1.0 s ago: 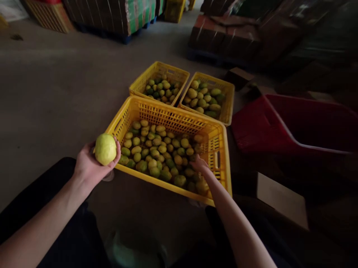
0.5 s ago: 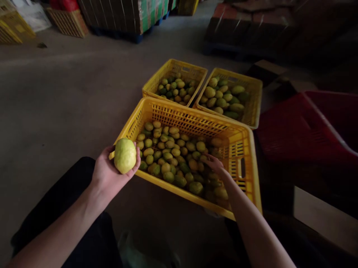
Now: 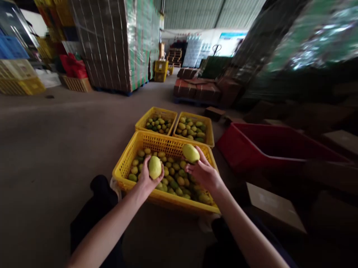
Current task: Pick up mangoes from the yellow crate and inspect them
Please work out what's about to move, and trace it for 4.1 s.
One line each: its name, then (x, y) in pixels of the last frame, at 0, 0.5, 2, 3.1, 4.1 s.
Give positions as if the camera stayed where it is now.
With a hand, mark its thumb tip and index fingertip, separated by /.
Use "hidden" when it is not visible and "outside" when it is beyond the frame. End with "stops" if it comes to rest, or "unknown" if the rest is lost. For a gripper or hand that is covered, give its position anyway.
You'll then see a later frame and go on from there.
large yellow-green mango: (154, 167) (161, 155) (159, 162) (166, 165) (186, 155)
smaller yellow mango: (191, 153) (188, 161) (170, 156) (159, 155) (168, 154)
left hand: (151, 155)/(155, 157) (156, 144)/(163, 145) (155, 153)/(165, 149) (160, 150)/(159, 153) (168, 154)/(165, 149)
right hand: (197, 161)/(191, 147) (194, 167)/(186, 156) (169, 164)/(172, 156) (160, 172)/(165, 161) (185, 166)/(186, 153)

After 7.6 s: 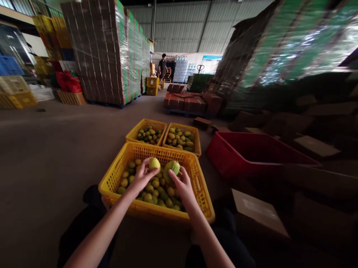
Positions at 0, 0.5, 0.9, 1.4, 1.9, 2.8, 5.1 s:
large yellow-green mango: (172, 171) (170, 167) (168, 170) (169, 170) (169, 183) (190, 187) hidden
smaller yellow mango: (154, 165) (155, 166) (154, 164) (145, 167) (145, 178) (148, 186) hidden
left hand: (160, 169)/(154, 161) (158, 174)/(155, 160) (150, 162)/(151, 161) (142, 158)/(150, 160) (153, 162)/(153, 175) (149, 174)/(151, 176) (146, 175)/(147, 171)
right hand: (169, 170)/(172, 168) (163, 173)/(173, 165) (172, 168)/(169, 168) (173, 167)/(169, 166) (169, 163)/(162, 176) (192, 176)/(185, 176) unknown

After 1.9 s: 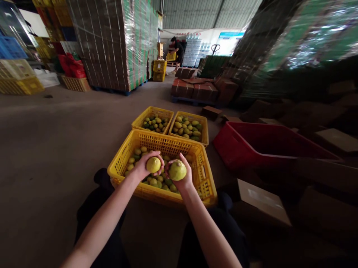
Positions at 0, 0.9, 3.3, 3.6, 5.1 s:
large yellow-green mango: (177, 170) (198, 174) hidden hidden hidden
smaller yellow mango: (153, 165) (156, 172) hidden hidden hidden
green and yellow mango: hidden hidden hidden (153, 156) (115, 155)
left hand: (161, 150)/(161, 162) (156, 161)/(159, 163) (152, 162)/(153, 158) (154, 156)/(155, 157) (107, 150)/(115, 150)
right hand: (178, 151)/(170, 163) (200, 165)/(193, 164) unknown

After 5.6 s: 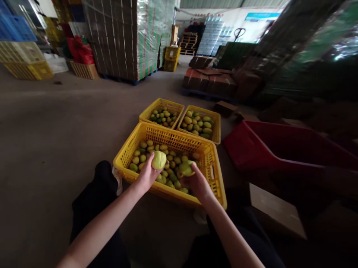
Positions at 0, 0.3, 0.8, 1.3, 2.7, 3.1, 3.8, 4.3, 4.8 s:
green and yellow mango: (159, 160) (168, 159) (172, 164) (170, 165) (171, 168) (169, 170) (164, 162) (160, 158) (162, 161)
ridged green mango: (187, 168) (176, 176) (195, 166) (188, 169) (179, 169) (178, 174) (173, 178) (177, 171) (184, 167)
left hand: (152, 151)/(157, 153) (162, 153)/(167, 153) (182, 177)/(175, 158) (179, 179)/(174, 159) (169, 157)/(169, 172) (177, 168)/(174, 166) (172, 169)/(171, 170) (162, 154)/(165, 160) unknown
right hand: (189, 161)/(183, 169) (176, 171)/(174, 173) (191, 168)/(193, 161) (186, 174)/(187, 160) (178, 166)/(175, 157) (180, 170)/(169, 162) (171, 193)/(171, 158) (171, 180)/(174, 164) (184, 171)/(183, 164)

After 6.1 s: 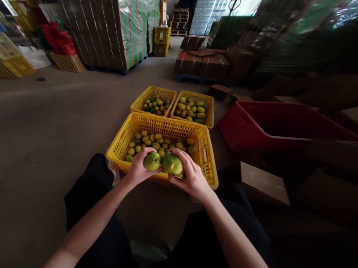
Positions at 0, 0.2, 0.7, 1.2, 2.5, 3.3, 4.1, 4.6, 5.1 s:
green and yellow mango: (152, 161) (152, 160) (152, 151) (153, 152) (155, 153) (149, 152) (146, 155) (147, 150) (147, 143)
ridged green mango: (172, 163) (172, 162) (173, 154) (174, 156) (176, 153) (164, 157) (163, 163) (179, 157) (168, 143)
left hand: (161, 170)/(155, 154) (163, 169)/(156, 152) (153, 143)/(156, 148) (148, 143)/(157, 147) (160, 163)/(158, 143) (162, 167)/(153, 143) (145, 144)/(151, 148) (149, 139)/(150, 140) (145, 137)/(148, 133)
right hand: (169, 172)/(170, 152) (168, 170)/(170, 150) (175, 153)/(170, 153) (178, 150)/(171, 155) (169, 164)/(179, 144) (162, 167)/(166, 151) (167, 157)/(162, 158) (183, 142)/(174, 147) (172, 136)/(166, 134)

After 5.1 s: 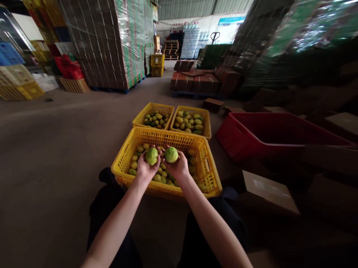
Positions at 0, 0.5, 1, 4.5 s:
green and yellow mango: (152, 156) (144, 156) (144, 158) hidden
ridged green mango: (171, 155) (167, 155) (167, 161) hidden
left hand: (150, 150)/(152, 146) (141, 149)/(142, 145) (140, 151)/(141, 146) unknown
right hand: (174, 148)/(169, 146) (171, 150)/(168, 149) (173, 151)/(167, 149) (191, 225)/(184, 209)

